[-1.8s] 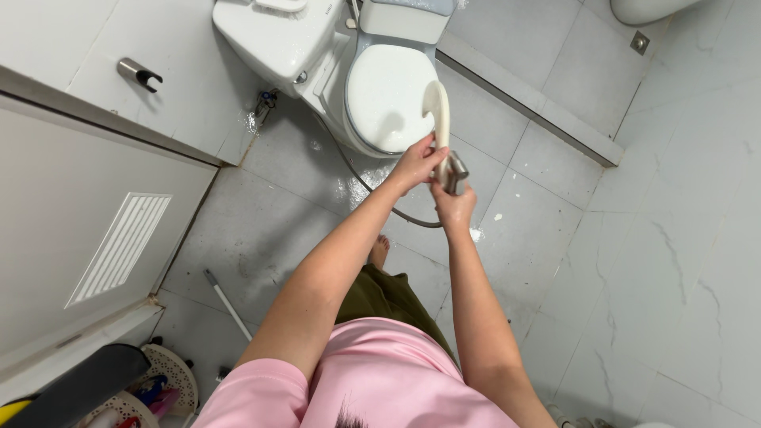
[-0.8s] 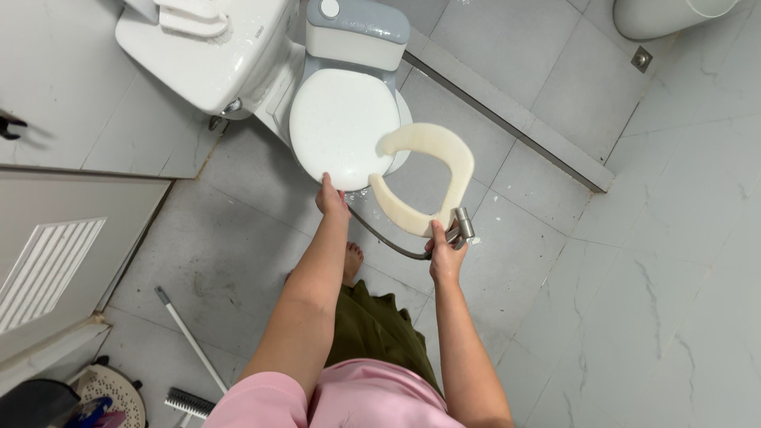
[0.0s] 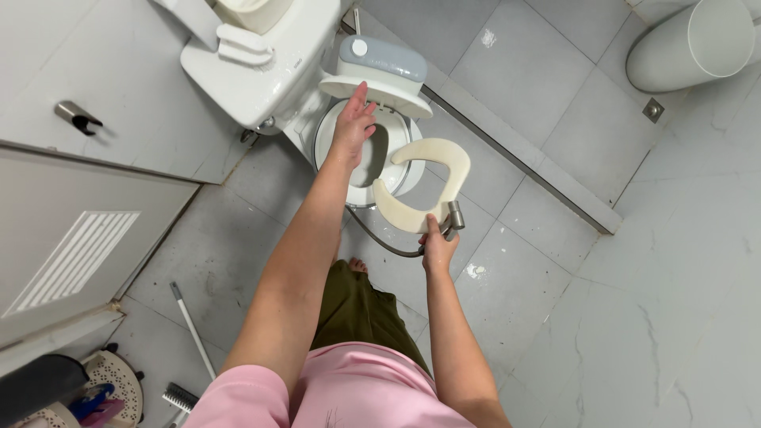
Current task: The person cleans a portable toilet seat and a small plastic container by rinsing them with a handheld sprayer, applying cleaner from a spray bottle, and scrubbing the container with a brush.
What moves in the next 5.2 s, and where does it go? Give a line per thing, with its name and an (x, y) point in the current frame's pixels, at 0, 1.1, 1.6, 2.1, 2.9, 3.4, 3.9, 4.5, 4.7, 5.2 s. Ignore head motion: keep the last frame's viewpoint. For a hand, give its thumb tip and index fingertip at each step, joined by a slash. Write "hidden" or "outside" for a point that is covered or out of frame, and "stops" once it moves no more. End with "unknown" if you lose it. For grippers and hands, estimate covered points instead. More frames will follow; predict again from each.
cream U-shaped potty seat cushion: (422, 184) (408, 121) (443, 132) (492, 119) (486, 119) (477, 129) (452, 147) (446, 135) (446, 134) (454, 134)
metal handheld bidet sprayer: (454, 219) (432, 209) (451, 213) (471, 203) (464, 203) (461, 208) (451, 218) (445, 220) (446, 218) (456, 221)
white and grey lidded portable potty: (370, 128) (361, 154) (378, 138) (386, 109) (379, 103) (380, 109) (379, 137) (379, 139) (384, 124) (380, 104)
left hand: (371, 119)/(362, 84) (354, 122)/(365, 137) (342, 120)/(372, 128) (339, 118)/(366, 124) (342, 125)/(365, 131) (345, 124)/(365, 131) (355, 128)/(372, 133) (358, 123)/(370, 131) (357, 123)/(366, 129) (365, 124)/(366, 142)
right hand: (430, 215)/(432, 219) (413, 200)/(412, 213) (436, 202)/(435, 209) (455, 192)/(453, 197) (448, 193)/(447, 197) (446, 198)/(445, 203) (436, 209)/(437, 212) (430, 209)/(433, 214) (431, 209)/(428, 220) (437, 209)/(436, 216)

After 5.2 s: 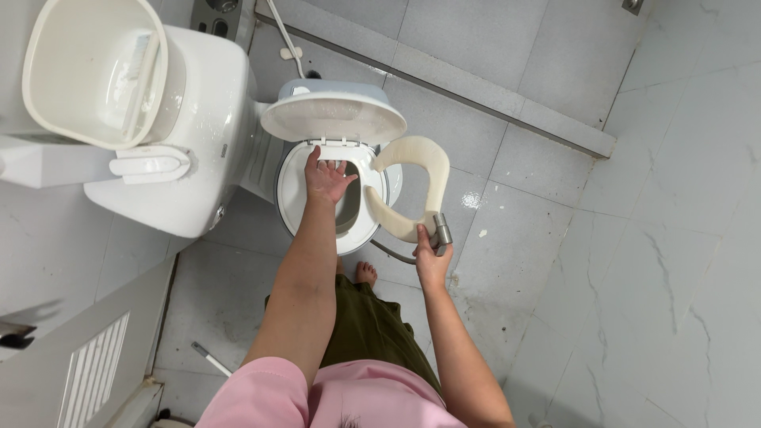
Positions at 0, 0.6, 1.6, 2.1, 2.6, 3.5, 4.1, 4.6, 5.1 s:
cream U-shaped potty seat cushion: (409, 188) (378, 182) (329, 175) (333, 177) (292, 142) stops
metal handheld bidet sprayer: (442, 232) (432, 205) (419, 198) (405, 219) (402, 228) (355, 212) (179, 137) (125, 104) (130, 101)
white long-handled cleaning brush: (143, 88) (143, 88) (143, 88) (143, 88) (143, 88) (143, 88) (143, 88) (143, 88) outside
left hand: (317, 149)/(325, 157) (339, 192)/(333, 187) (315, 197)/(278, 189) (314, 206)/(284, 180) (341, 211)/(341, 196) (296, 206)/(291, 195) (148, 113)/(131, 94) (109, 42)/(114, 46) (99, 40)/(111, 53)
right hand: (420, 226)/(421, 231) (406, 205)/(411, 200) (393, 200)/(402, 189) (381, 221)/(387, 216) (380, 229)/(386, 227) (347, 230)/(354, 208) (183, 157)/(187, 153) (124, 120)/(134, 123) (128, 119)/(142, 123)

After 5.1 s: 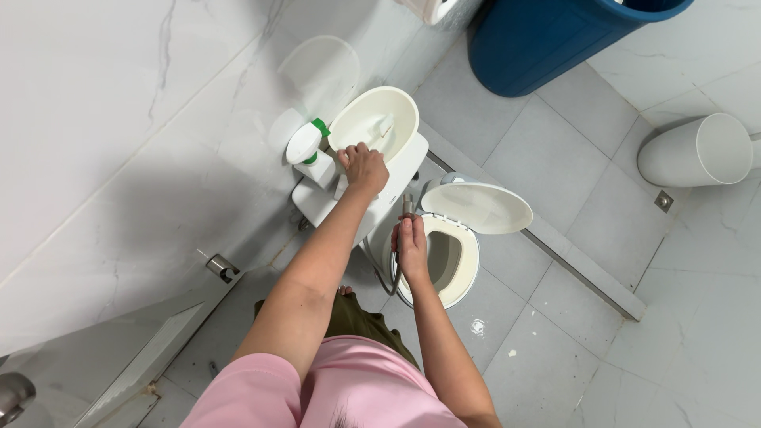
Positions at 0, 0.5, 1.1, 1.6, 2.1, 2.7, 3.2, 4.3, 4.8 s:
metal handheld bidet sprayer: (408, 207) (412, 208) (400, 162) (395, 147) (431, 170) (439, 197) (460, 266) (374, 413) outside
cream plastic container: (375, 125) (375, 125) (375, 125) (374, 120) (416, 134) (418, 159) (417, 236) (342, 319) (343, 344)
white long-handled cleaning brush: (378, 136) (385, 148) (326, 195) (323, 195) (336, 168) (367, 116) (367, 116) hidden hidden
left hand: (380, 158)/(375, 165) (365, 179)/(371, 170) (293, 224)/(298, 224) (287, 227)/(292, 227) (339, 210)/(333, 189) (359, 196)/(350, 153) (423, 278)/(424, 278) (314, 319)/(325, 306) (340, 340)/(339, 327)
right hand: (408, 218)/(399, 219) (391, 205)/(401, 207) (380, 164)/(384, 169) (380, 155)/(378, 164) (412, 173)/(410, 181) (421, 200)/(418, 213) (442, 274)/(456, 265) (385, 426)/(378, 420) outside

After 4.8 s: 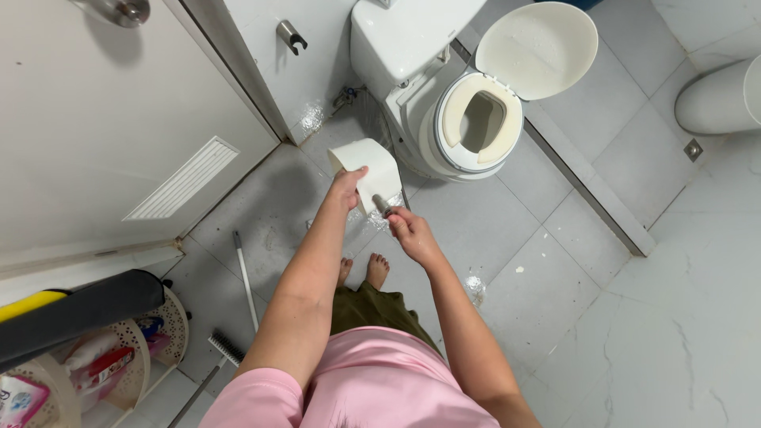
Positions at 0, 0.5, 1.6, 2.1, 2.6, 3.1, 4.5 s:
metal handheld bidet sprayer: (383, 207) (395, 213) (408, 202) stops
cream plastic container: (366, 174) (367, 166) (388, 165) (385, 179) (391, 170) (392, 172) (395, 161)
left hand: (365, 166)/(364, 161) (376, 179)/(371, 164) (388, 157)/(391, 164) (381, 162)/(382, 165) (384, 154)/(384, 159) (388, 164)/(385, 161) (390, 164)/(393, 162)
right hand: (391, 215)/(386, 216) (401, 219)/(397, 223) (415, 209)/(409, 216) (417, 207)/(411, 216) (418, 206)/(412, 214) (422, 207)/(416, 215) (423, 208)/(418, 217)

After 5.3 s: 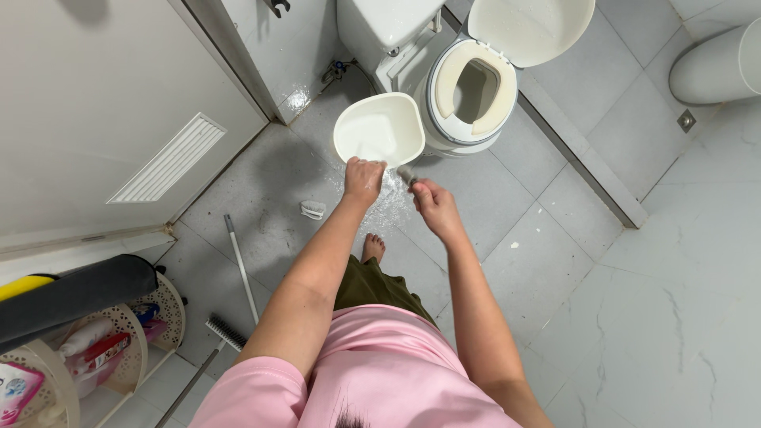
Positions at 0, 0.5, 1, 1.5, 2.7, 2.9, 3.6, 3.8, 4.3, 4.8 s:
metal handheld bidet sprayer: (408, 178) (412, 169) (402, 173) (417, 168) (397, 181) (396, 179) (393, 183) stops
cream plastic container: (379, 131) (383, 137) (381, 138) (370, 134) (346, 135) (347, 134) (346, 121) (360, 127) (366, 136) (365, 144)
left hand: (372, 171)/(381, 172) (376, 174)/(384, 176) (375, 177)/(382, 177) (368, 173)/(376, 171) (322, 157)/(332, 152) (327, 153)/(332, 142) (366, 134)/(352, 125) (375, 133)/(361, 123) (365, 129)/(358, 122) (379, 143)/(367, 137)
right hand: (415, 184)/(410, 194) (417, 179)/(410, 184) (409, 183)/(401, 187) (421, 176)/(419, 184) (405, 187)/(398, 196) (405, 185)/(398, 196) (403, 189)/(396, 199) (406, 188)/(398, 198) stops

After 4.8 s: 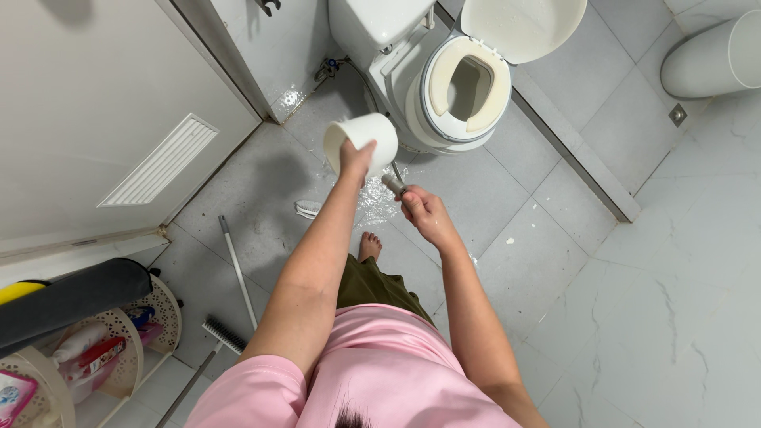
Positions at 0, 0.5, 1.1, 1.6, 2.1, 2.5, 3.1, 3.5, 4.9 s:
metal handheld bidet sprayer: (394, 185) (393, 181) (401, 169) (389, 177) (391, 146) (376, 162) (367, 182) (387, 151) (421, 161)
cream plastic container: (360, 144) (345, 132) (359, 137) (345, 130) (364, 138) (368, 141) (364, 134) (369, 139) (353, 115)
left hand: (374, 143)/(363, 137) (369, 178)/(376, 172) (356, 190)/(364, 176) (352, 183)/(355, 176) (361, 189)/(374, 183) (360, 191)/(371, 186) (355, 193)/(366, 183) (358, 189)/(367, 189) (375, 170)/(386, 156)
right hand: (406, 190)/(397, 202) (400, 188)/(397, 196) (404, 172)/(404, 183) (397, 177)/(398, 192) (400, 153)/(391, 163) (388, 166)/(383, 180) (377, 183)/(380, 196) (392, 157)/(390, 166) (428, 154)/(415, 170)

